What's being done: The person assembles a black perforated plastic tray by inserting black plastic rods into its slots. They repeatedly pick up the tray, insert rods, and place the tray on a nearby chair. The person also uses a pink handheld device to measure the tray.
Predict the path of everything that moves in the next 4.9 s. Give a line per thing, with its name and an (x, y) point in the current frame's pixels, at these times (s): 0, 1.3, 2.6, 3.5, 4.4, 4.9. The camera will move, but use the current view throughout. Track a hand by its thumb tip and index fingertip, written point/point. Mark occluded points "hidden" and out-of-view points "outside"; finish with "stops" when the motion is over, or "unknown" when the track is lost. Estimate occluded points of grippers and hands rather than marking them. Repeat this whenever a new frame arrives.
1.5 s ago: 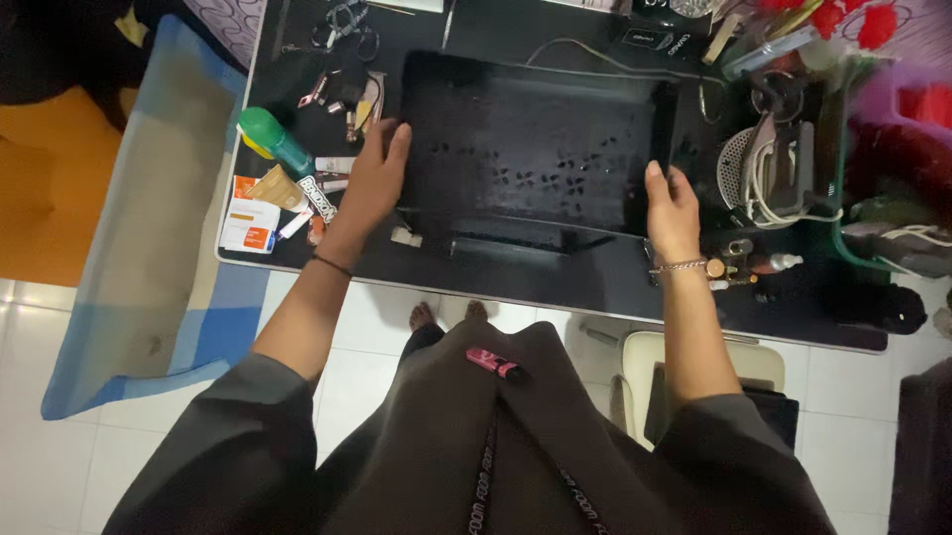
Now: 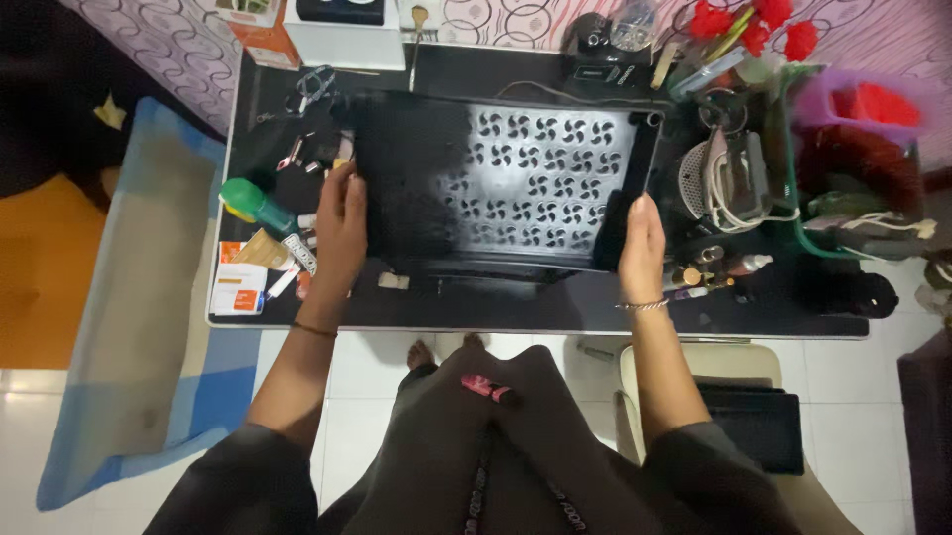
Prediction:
left hand: (359, 183)/(359, 167) (385, 180)/(371, 170) (380, 184)/(369, 176) (383, 170)/(387, 194) (395, 102)/(387, 141) (392, 97)/(398, 113)
right hand: (643, 205)/(636, 193) (627, 203)/(624, 204) (617, 204)/(613, 205) stops

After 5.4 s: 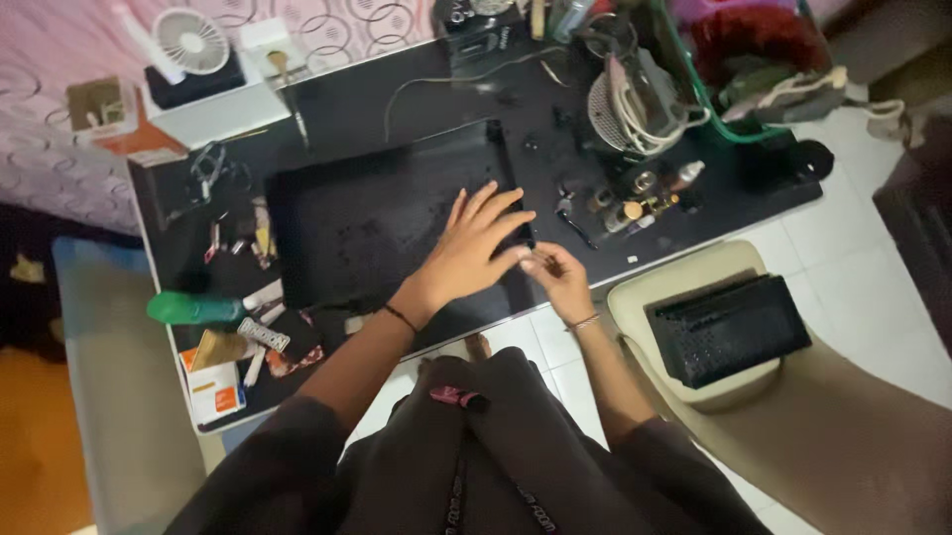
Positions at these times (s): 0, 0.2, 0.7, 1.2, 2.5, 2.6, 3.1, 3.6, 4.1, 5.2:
black perforated plastic tray: (394, 220) (397, 216) (399, 218) (404, 217) (402, 219) (402, 218) (401, 219) (407, 220) (416, 218) (427, 222)
left hand: (521, 256)/(527, 214) (519, 264)/(547, 214) (525, 253)/(548, 222) (519, 247)/(540, 220) (497, 105)/(488, 124) (499, 105)/(487, 125) (491, 105)/(484, 124) (484, 116)/(485, 109) (393, 91)/(392, 72) (280, 147)/(290, 172)
right hand: (531, 265)/(534, 247) (529, 260)/(533, 250) (528, 254)/(520, 245) (530, 244)/(514, 238) (501, 111)/(501, 133) (503, 110)/(500, 134) (497, 103)/(491, 123) (506, 86)/(499, 106) (495, 76)/(504, 97) (483, 82)/(488, 114)

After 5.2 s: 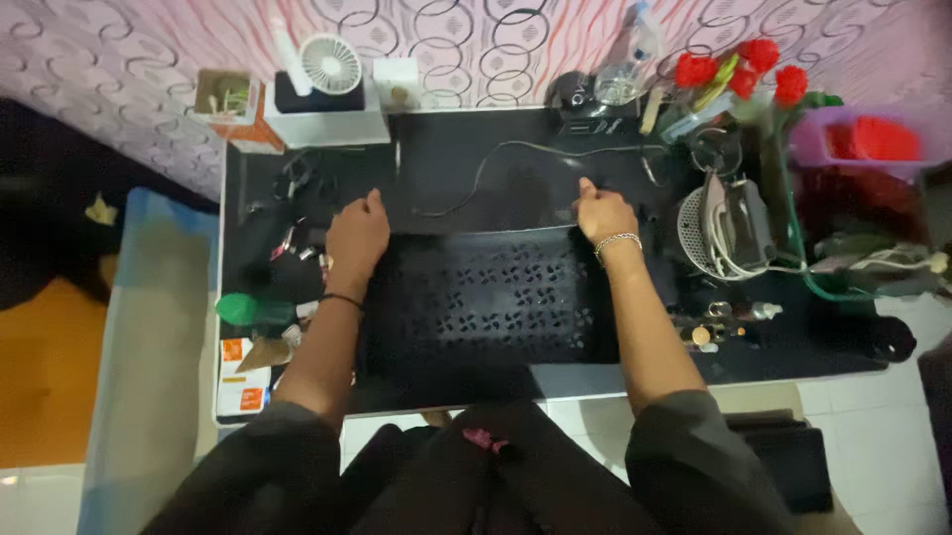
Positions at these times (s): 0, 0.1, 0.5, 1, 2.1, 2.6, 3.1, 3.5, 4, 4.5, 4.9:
black perforated plastic tray: (488, 297) (485, 297) (490, 294) (490, 302) (486, 287) (493, 290) (491, 304) (505, 340) (516, 363) (530, 370) (529, 407)
black tray base with rods: hidden hidden hidden hidden hidden hidden hidden (505, 163) (505, 141) (518, 123) (507, 161)
left hand: (376, 194)/(376, 214) (376, 192)/(376, 206) (359, 219)/(345, 201) (390, 301)/(365, 283) (381, 292)/(364, 285) (375, 289)/(361, 281) (349, 230)/(372, 244) (333, 328)/(324, 302) (321, 359)/(288, 330) (321, 370)/(283, 336) (324, 405)/(261, 393)
right hand: (582, 185)/(575, 211) (585, 189)/(576, 215) (602, 193)/(616, 181) (598, 288)/(616, 282) (602, 129)/(594, 166) (600, 136)/(599, 166) (613, 220)/(598, 230) (699, 325)/(697, 288) (736, 341)/(715, 299) (756, 344)/(728, 306) (762, 374)/(731, 339)

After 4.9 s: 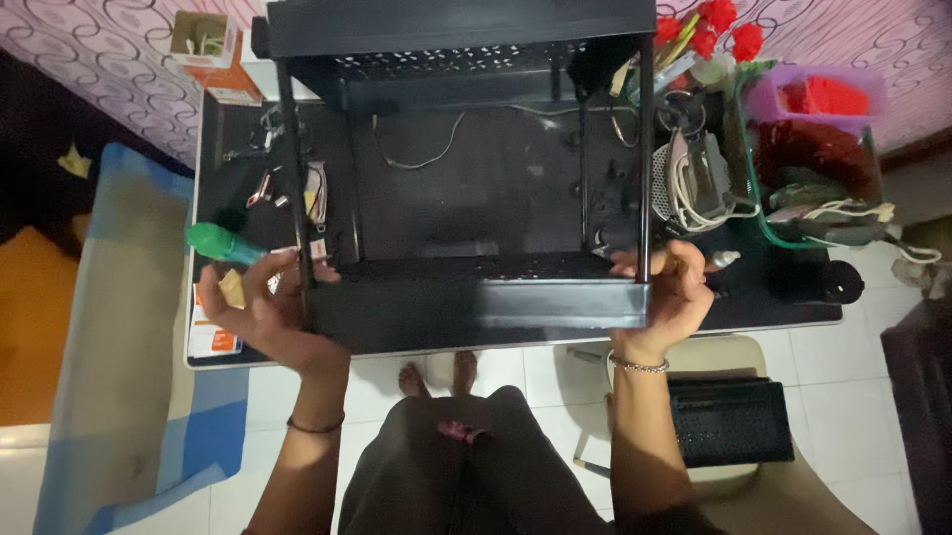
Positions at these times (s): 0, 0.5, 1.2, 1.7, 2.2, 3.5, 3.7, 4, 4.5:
black perforated plastic tray: (479, 294) (443, 529) outside (654, 479) (634, 413) (504, 163) (503, 133) (511, 130) (516, 157)
black tray base with rods: (464, 48) (282, 309) outside outside (390, 502) (267, 210) (283, 234) (279, 191) (303, 209)
left hand: (279, 287)/(216, 272) outside outside (646, 503)/(645, 470) (634, 415)/(630, 387) (501, 176)/(497, 161) (539, 200)/(501, 181) (540, 193)/(498, 191) (533, 213)/(510, 212)
right hand: (699, 279)/(673, 248) (704, 520)/(667, 484) outside (680, 391)/(651, 394) (682, 335)/(638, 340) (564, 161)/(546, 159) (590, 157)/(566, 166) (576, 154)/(562, 174) (558, 173)/(555, 199)

